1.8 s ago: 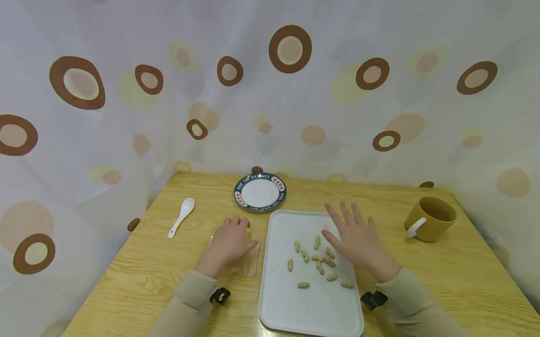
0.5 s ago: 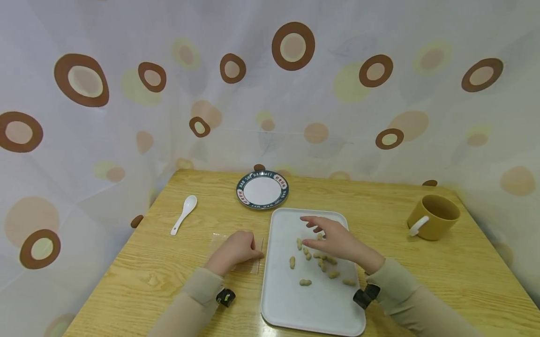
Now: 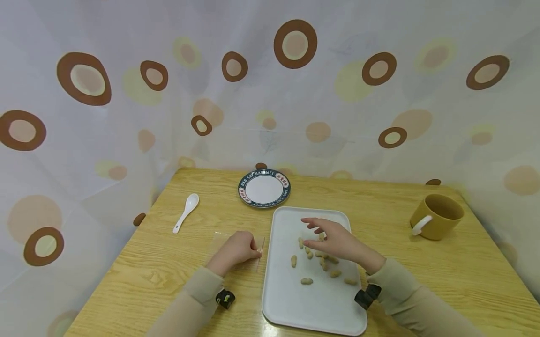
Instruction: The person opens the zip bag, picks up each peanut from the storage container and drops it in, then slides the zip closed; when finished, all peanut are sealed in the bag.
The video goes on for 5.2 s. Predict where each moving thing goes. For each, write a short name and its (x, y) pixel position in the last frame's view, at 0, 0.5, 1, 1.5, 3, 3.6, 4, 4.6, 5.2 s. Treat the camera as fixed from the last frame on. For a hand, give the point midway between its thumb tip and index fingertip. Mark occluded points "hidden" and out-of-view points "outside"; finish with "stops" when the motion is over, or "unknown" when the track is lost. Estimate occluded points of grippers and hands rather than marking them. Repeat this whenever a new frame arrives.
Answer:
clear plastic zip bag: (245, 256) (246, 252) (255, 236) (275, 236) (299, 244) (300, 244) (301, 243) (300, 239) (301, 237)
left hand: (264, 252) (262, 247) (268, 226) (287, 226) (306, 237) (308, 235) (308, 234) (302, 227) (297, 228)

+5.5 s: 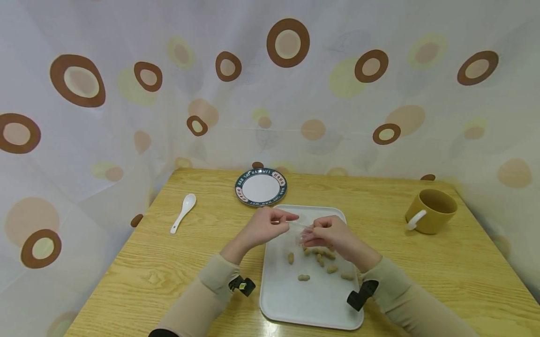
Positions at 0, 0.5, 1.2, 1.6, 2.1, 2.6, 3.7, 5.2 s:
clear plastic zip bag: (298, 234) (301, 233) (295, 233) (293, 233) (291, 234) (293, 235) (291, 234) (277, 232)
left hand: (291, 226) (303, 221) (311, 230) (309, 229) (308, 227) (311, 230) (309, 232) (293, 227)
right hand: (319, 232) (318, 231) (314, 232) (311, 232) (304, 234) (304, 248) (304, 247) (325, 225)

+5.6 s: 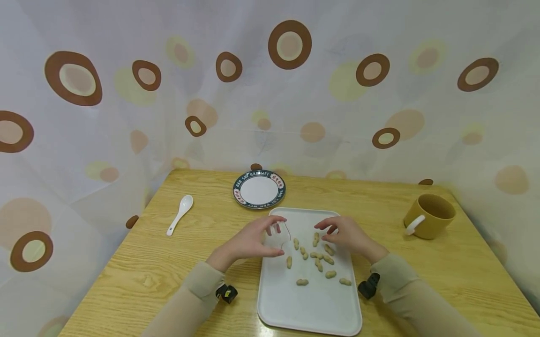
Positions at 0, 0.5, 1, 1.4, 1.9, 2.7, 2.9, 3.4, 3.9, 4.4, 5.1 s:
peanut in shell: (316, 240) (316, 240) (317, 243) (318, 242) (317, 232) (289, 229) (285, 231) (273, 235) (263, 238) stops
right hand: (323, 231) (321, 235) (324, 239) (326, 238) (326, 230) (302, 228) (298, 229) (293, 228) (303, 228) (304, 234) (300, 240)

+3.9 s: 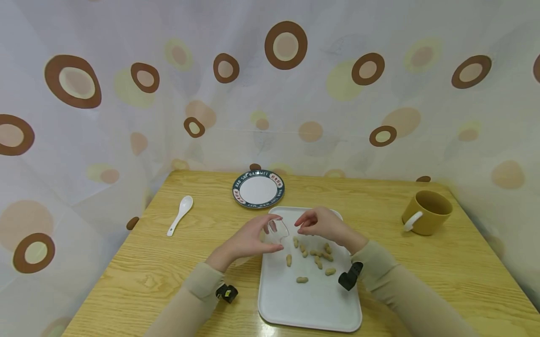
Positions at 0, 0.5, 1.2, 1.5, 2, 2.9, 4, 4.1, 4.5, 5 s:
peanut in shell: (296, 242) (296, 242) (296, 242) (296, 241) (299, 228) (287, 225) hidden hidden hidden hidden
right hand: (302, 226) (303, 232) (299, 238) (300, 240) (303, 227) (292, 224) (317, 226) (321, 228) (331, 234) (333, 240)

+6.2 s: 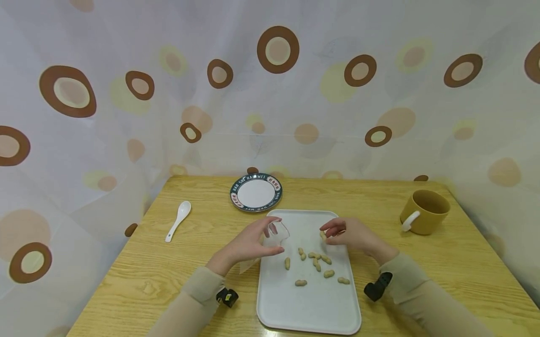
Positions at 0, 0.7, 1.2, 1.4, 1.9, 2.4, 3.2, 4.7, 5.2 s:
peanut in shell: (323, 235) (311, 224) (289, 227) (286, 228) hidden hidden hidden hidden hidden
peanut in shell: (313, 256) (313, 256) (313, 256) (313, 256) (313, 256) (313, 256) (313, 256) (313, 250) (310, 239)
right hand: (326, 233) (314, 222) (295, 225) (292, 226) (291, 226) (302, 226) (310, 236) (318, 244) (315, 233)

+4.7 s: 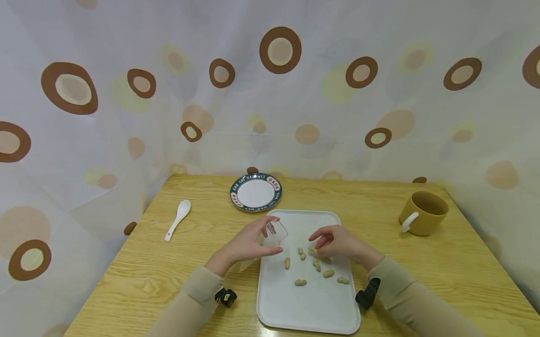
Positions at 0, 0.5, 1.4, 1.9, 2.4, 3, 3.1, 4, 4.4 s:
peanut in shell: (313, 250) (310, 239) (292, 228) hidden hidden hidden hidden hidden hidden
right hand: (317, 244) (315, 233) (299, 226) (294, 225) (301, 226) (306, 234) (306, 236) (305, 245) (306, 249)

